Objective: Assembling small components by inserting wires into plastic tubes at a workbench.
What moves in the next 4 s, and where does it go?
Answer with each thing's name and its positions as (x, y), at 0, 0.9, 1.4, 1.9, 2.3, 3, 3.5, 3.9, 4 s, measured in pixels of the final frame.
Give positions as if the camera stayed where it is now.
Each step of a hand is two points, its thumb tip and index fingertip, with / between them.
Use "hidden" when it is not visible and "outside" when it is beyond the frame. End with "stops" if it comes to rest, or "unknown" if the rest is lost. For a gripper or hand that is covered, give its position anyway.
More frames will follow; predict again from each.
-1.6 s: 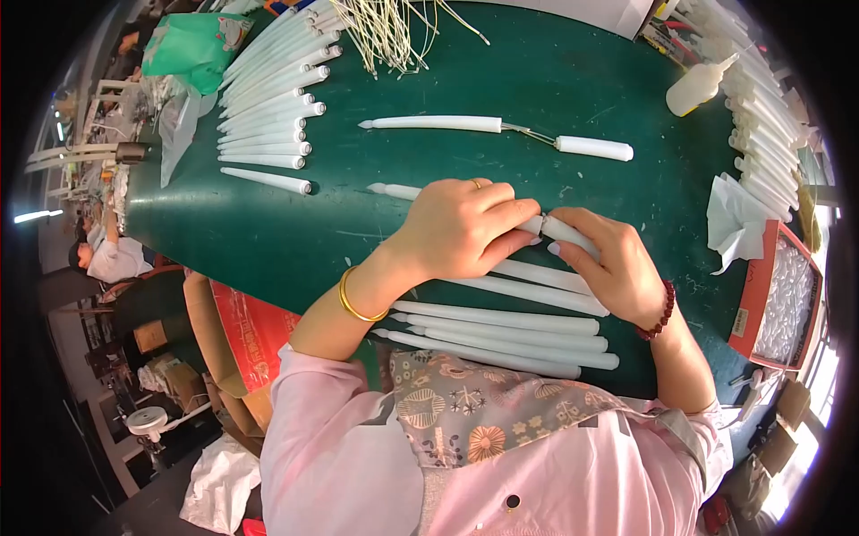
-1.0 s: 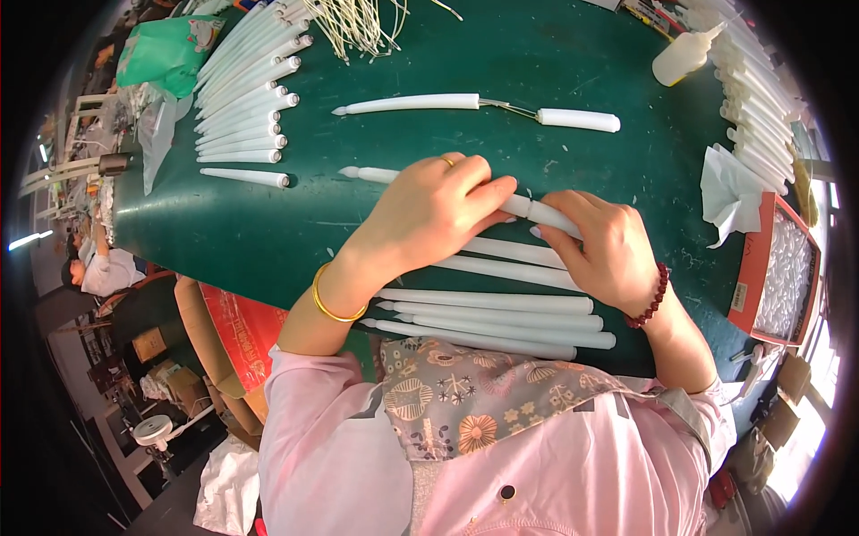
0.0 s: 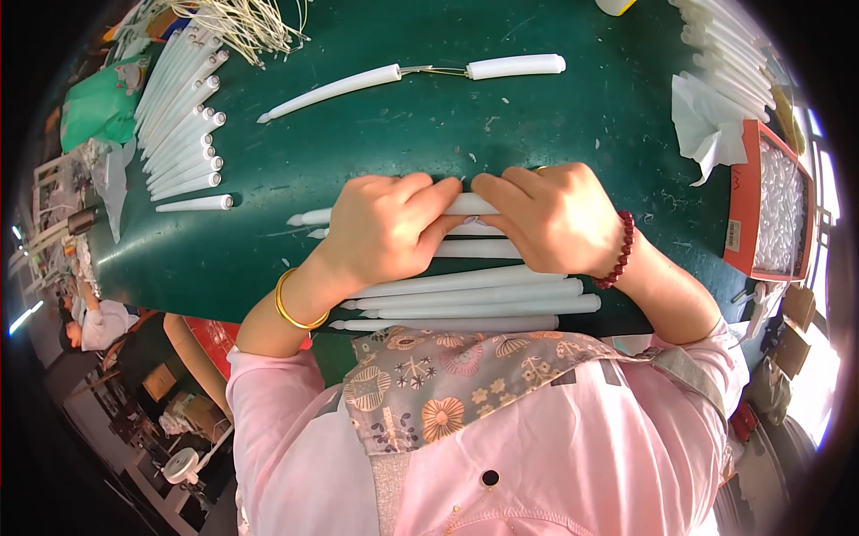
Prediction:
white LED taper candle: (436, 205) (404, 160) (273, 156) (356, 200) (335, 195) (385, 170) (401, 215) stops
white LED taper candle: (397, 72) (397, 72) (397, 72) (397, 72) (397, 72) (403, 73) (423, 106) (443, 120) (441, 120)
white tissue: (706, 123) (706, 123) (707, 128) (486, 162) (648, 104) (695, 120) stops
left hand: (454, 217)/(455, 191) (454, 177)/(449, 141) (412, 115)/(400, 102) (428, 166)/(441, 170) (417, 161)/(420, 138) (434, 169)/(425, 146) (422, 119)/(422, 82) (452, 136)/(447, 112) (451, 132)/(446, 111)
right hand: (493, 221)/(484, 191) (496, 180)/(490, 147) (721, 140)/(729, 116) (535, 112)/(504, 88) (662, 74)/(659, 59) (553, 72)/(537, 57) (503, 109)/(484, 83) (467, 124)/(448, 95) (466, 123)/(449, 98)

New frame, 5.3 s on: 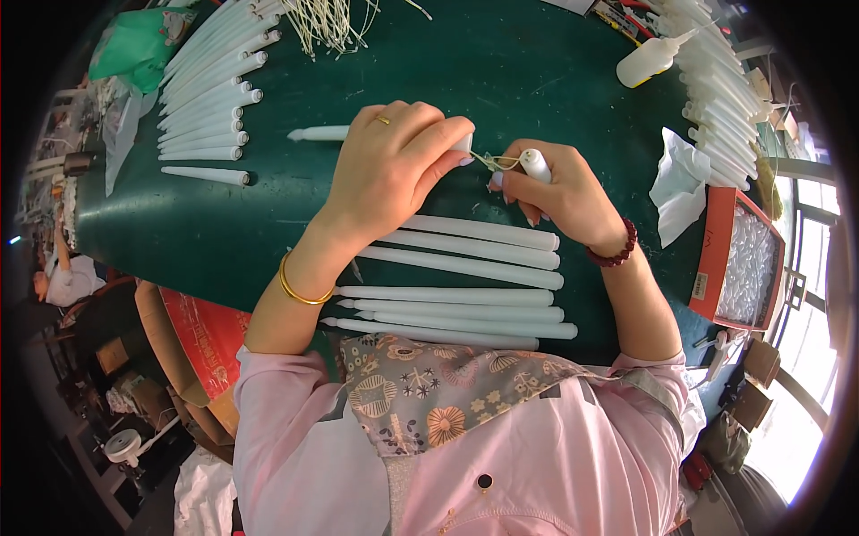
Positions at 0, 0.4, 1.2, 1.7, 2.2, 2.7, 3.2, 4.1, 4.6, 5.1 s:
white LED taper candle: (443, 138) (444, 167) (433, 178) (431, 157) (442, 173) (453, 183) (451, 184) (473, 183) (439, 162) (460, 165)
left hand: (463, 153)/(469, 130) (490, 234)/(465, 173) (476, 204)/(448, 189) (451, 166)/(448, 149) (458, 179)/(462, 152) (472, 192)/(475, 164) (462, 205)/(485, 169) (518, 199)/(507, 183) (451, 176)/(458, 155) (469, 183)/(474, 159)
right hand: (496, 178)/(500, 185) (495, 211)/(506, 219) (485, 205)/(475, 206) (510, 195)/(483, 146) (515, 202)/(477, 165) (511, 206)/(504, 176) (517, 210)/(513, 183) (544, 205)/(540, 174) (526, 191)/(520, 164) (687, 208)/(692, 205)

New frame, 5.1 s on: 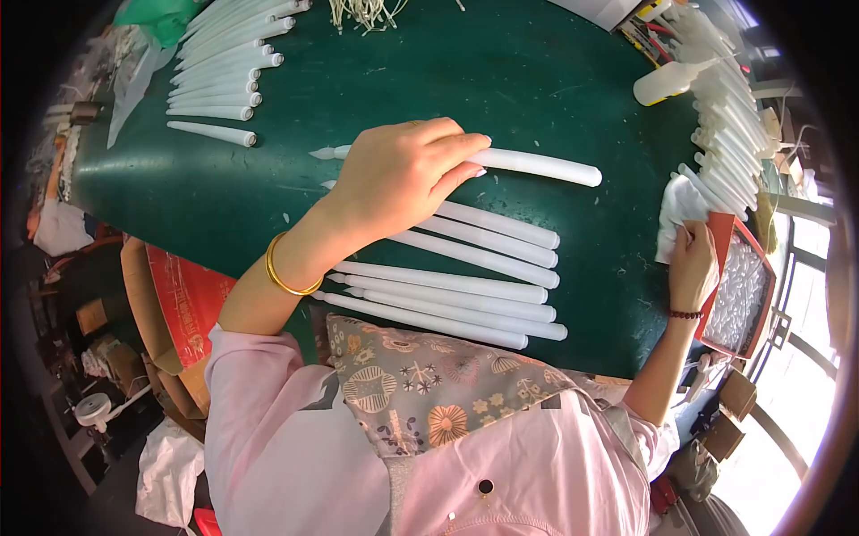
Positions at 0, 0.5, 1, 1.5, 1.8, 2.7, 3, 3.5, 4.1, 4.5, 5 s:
white LED taper candle: (463, 155) (456, 169) (443, 216) hidden hidden hidden hidden hidden hidden hidden hidden
bunch of white taper candles: (443, 285) (443, 285) (447, 262) (455, 251) (457, 192) (225, 76) (226, 90) (203, 117) (208, 99) stops
white tissue: (680, 214) (603, 176) (667, 200) stops
left hand: (473, 169)/(481, 146) (464, 191)/(472, 173) (428, 324)/(479, 248) (431, 308)/(491, 248) (456, 212)/(497, 167) (202, 85)/(220, 47) (197, 105)/(201, 52) (227, 172)/(168, 159) (244, 117)/(197, 102) (214, 129)/(180, 119) outside
right hand: (682, 225)/(688, 223) (635, 171)/(630, 157) (521, 290)/(538, 226) (530, 290)/(549, 234) (552, 230)/(573, 175) (598, 211)/(592, 203) (595, 213)/(587, 205) (593, 211)/(586, 204) (587, 219)/(581, 211) (587, 219)/(580, 211) (592, 211)/(583, 204)

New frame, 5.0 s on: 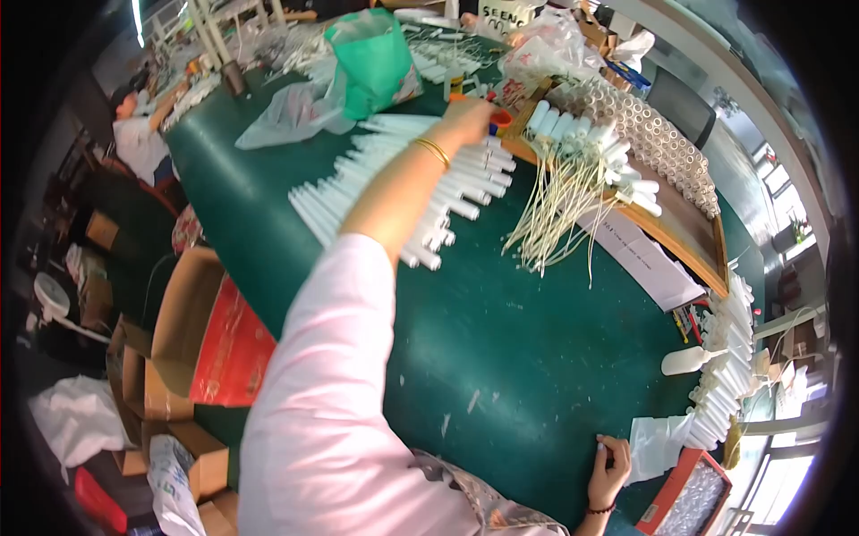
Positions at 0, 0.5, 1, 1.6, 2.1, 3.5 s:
bunch of white taper candles: (365, 221) (365, 221) (365, 221) (365, 221) (394, 194) (382, 201)
orange tape dispenser with yellow tape: (489, 115) (472, 88) (264, 190) (268, 236) stops
left hand: (472, 121)/(485, 115) (487, 106)/(486, 105) (260, 203)/(263, 194) (380, 288)/(352, 230) (433, 234)/(409, 185) (566, 199)/(578, 218)
right hand: (602, 445)/(599, 440) (600, 453)/(598, 447) (600, 446)/(596, 441) (600, 447)/(597, 442) (597, 450)/(594, 444) (616, 215)/(600, 217)

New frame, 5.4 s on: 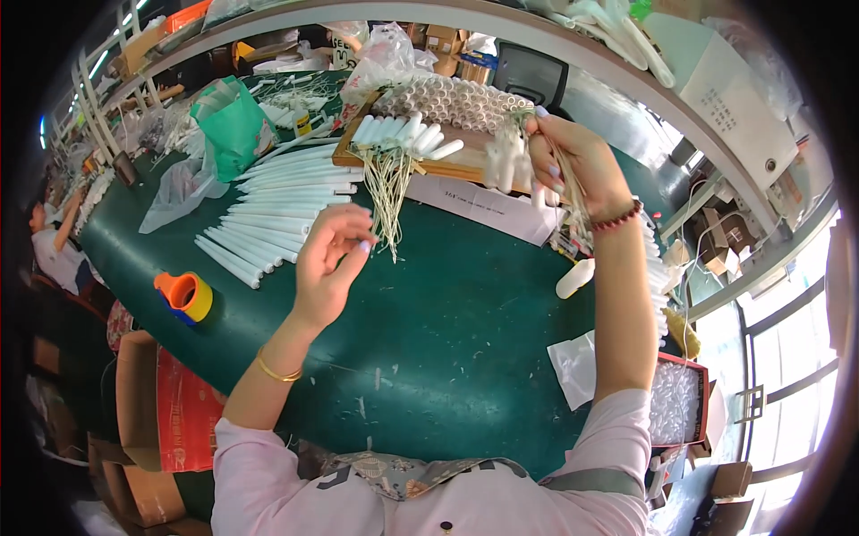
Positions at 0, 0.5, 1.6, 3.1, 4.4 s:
white tissue: (574, 367) (574, 367) (574, 367) (620, 375) (655, 397)
bunch of short white tubes with wires: (526, 158) (405, 333) (439, 418) stops
white glue bottle: (576, 277) (576, 277) (585, 270) (575, 249) (575, 249)
short white tube with wire: hidden hidden (440, 379) (423, 350) (419, 301)
left hand: (365, 239)/(365, 217) (357, 247)/(370, 247) (457, 351)/(467, 337) (470, 394)/(478, 388) (425, 315)/(437, 294)
right hand: (542, 114)/(525, 131) (446, 333)/(440, 366) (567, 284)/(597, 262) (634, 351)/(634, 340) (528, 362)/(521, 351)

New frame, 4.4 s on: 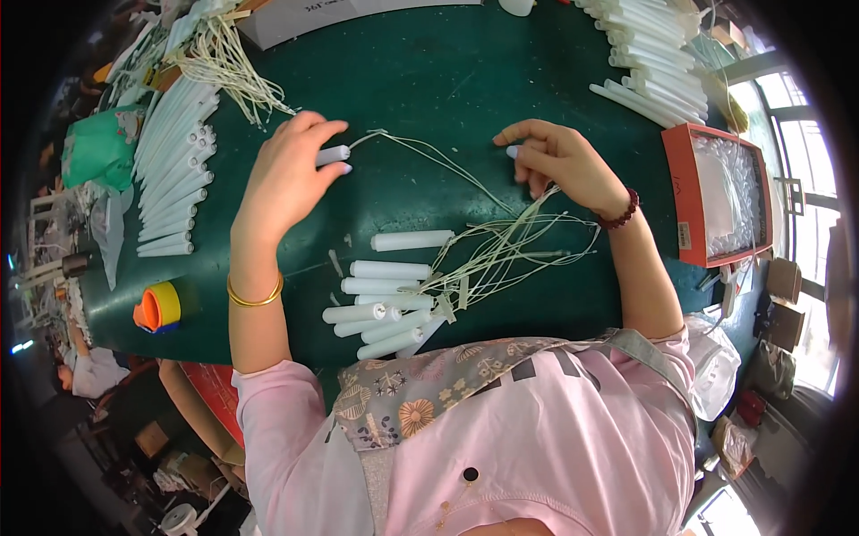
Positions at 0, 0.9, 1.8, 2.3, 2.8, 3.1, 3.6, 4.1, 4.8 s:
short white tube with wire: (412, 240) (413, 239) (372, 219) (318, 203) stops
long white tapered tube: (642, 105) (642, 105) (642, 105) (642, 105) (642, 105) (637, 98) (620, 86) (556, 113) (484, 141)
left hand: (346, 166)/(347, 132) (403, 252)/(403, 231) (397, 225)/(395, 207) (460, 156)/(453, 155) (451, 149)/(443, 149) (452, 144)/(449, 139) (453, 132)/(448, 127) (441, 129)/(435, 119) (375, 157)/(370, 151)
right hand: (518, 164)/(503, 151) (516, 233)/(523, 219) (519, 216)/(522, 199) (527, 164)/(526, 146) (531, 165)/(519, 138) (613, 96)/(603, 76) (676, 100)/(675, 86) (622, 105)/(621, 96) (543, 150)/(531, 126)

